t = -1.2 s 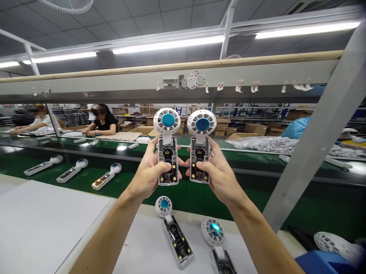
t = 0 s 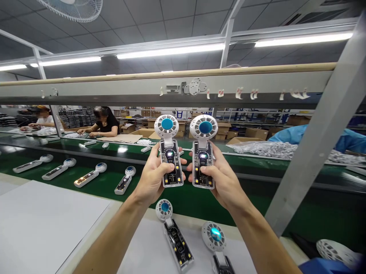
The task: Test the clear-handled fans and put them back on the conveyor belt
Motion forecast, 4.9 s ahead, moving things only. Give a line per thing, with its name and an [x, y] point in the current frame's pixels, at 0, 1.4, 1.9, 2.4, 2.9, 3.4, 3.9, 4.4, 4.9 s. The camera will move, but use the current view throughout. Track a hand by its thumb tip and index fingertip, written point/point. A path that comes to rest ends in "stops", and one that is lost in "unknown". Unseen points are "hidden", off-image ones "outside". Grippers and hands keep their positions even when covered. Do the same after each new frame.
white fan with clear handle: [170, 152] [139, 158] [155, 179] [160, 191] stops
white fan with clear handle: [203, 151] [253, 173] [208, 197] [213, 209] stops
white fan with clear handle: [174, 234] [174, 234] [174, 234] [177, 234] [178, 244] [176, 230] [174, 242] [170, 239] [170, 237]
left hand: [177, 164]/[171, 145] [156, 149]/[151, 150] [159, 175]/[155, 174] [175, 221]/[168, 200] [175, 259]/[177, 212] [172, 261]/[180, 215] [177, 258]/[180, 212] [175, 252]/[178, 199] [175, 249]/[179, 199]
right hand: [198, 165]/[202, 140] [234, 161]/[230, 160] [198, 187]/[202, 184] [187, 199]/[186, 191] [198, 193]/[195, 184] [207, 125]/[202, 127] [206, 99]/[209, 104] [186, 253]/[190, 258] [179, 258]/[189, 261]

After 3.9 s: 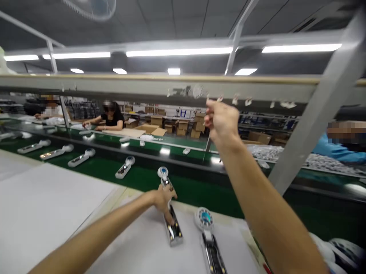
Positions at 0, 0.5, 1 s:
left hand: [172, 232]/[178, 199] [171, 228]/[177, 189] [171, 226]/[177, 188]
right hand: [208, 101]/[210, 106] [181, 227]/[183, 231] [175, 232]/[182, 235]

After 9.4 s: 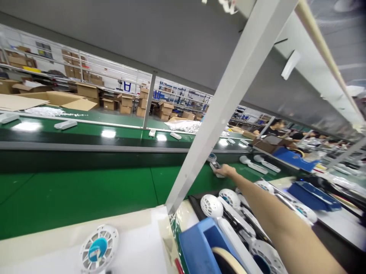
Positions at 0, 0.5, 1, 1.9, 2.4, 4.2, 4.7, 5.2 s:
white fan with clear handle: hidden hidden hidden hidden hidden hidden [13, 183] outside
white fan with clear handle: hidden [264, 146] hidden hidden hidden hidden [89, 181] hidden

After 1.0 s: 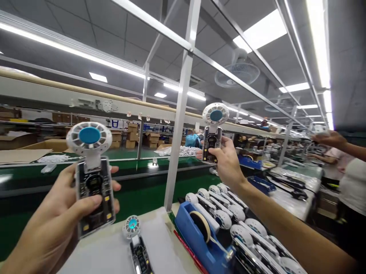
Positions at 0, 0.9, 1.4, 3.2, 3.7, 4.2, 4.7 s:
white fan with clear handle: hidden [52, 155] [84, 159] [33, 169] [80, 201] [59, 210] [42, 203]
white fan with clear handle: [213, 133] [88, 150] [110, 148] hidden [123, 191] stops
right hand: [208, 147]/[214, 137] [115, 165]/[126, 144] [124, 166]/[128, 146] unknown

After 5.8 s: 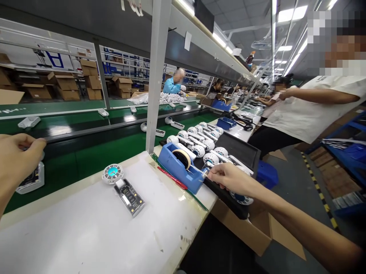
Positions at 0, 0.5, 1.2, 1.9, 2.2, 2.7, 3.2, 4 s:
white fan with clear handle: [124, 189] [124, 189] [134, 201] stops
right hand: [207, 176]/[213, 183] [217, 178]/[218, 184] [144, 211]/[137, 210] [136, 212]/[130, 211] [138, 211]/[130, 211] [138, 213]/[132, 208] [200, 169]/[201, 172] [201, 170]/[203, 168]

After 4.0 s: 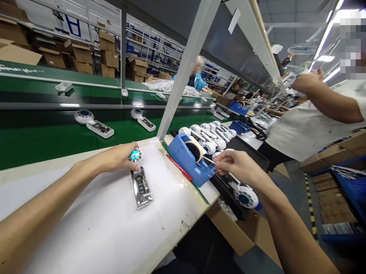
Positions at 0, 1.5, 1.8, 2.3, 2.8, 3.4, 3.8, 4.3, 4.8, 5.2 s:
white fan with clear handle: [140, 180] [138, 179] [137, 179] [135, 179] [136, 180] [130, 151] stops
white fan with clear handle: [94, 124] [94, 124] [94, 124] [94, 124] [94, 124] outside outside outside outside outside
white fan with clear handle: [144, 119] [144, 119] [144, 119] [144, 119] [144, 119] [50, 123] [36, 96] [73, 5] [86, 7] [80, 13]
left hand: [140, 167]/[137, 154] [138, 169]/[136, 154] [139, 169]/[137, 154] [139, 169]/[137, 153] [138, 169]/[137, 154] outside outside outside outside outside
right hand: [214, 164]/[216, 163] [152, 195]/[153, 195] [145, 193]/[147, 192] [144, 194]/[145, 192] [158, 181]/[163, 180] [47, 134]/[56, 133] [26, 101]/[33, 109] [69, 38]/[75, 16] [78, 41]/outside [74, 44]/[73, 3]

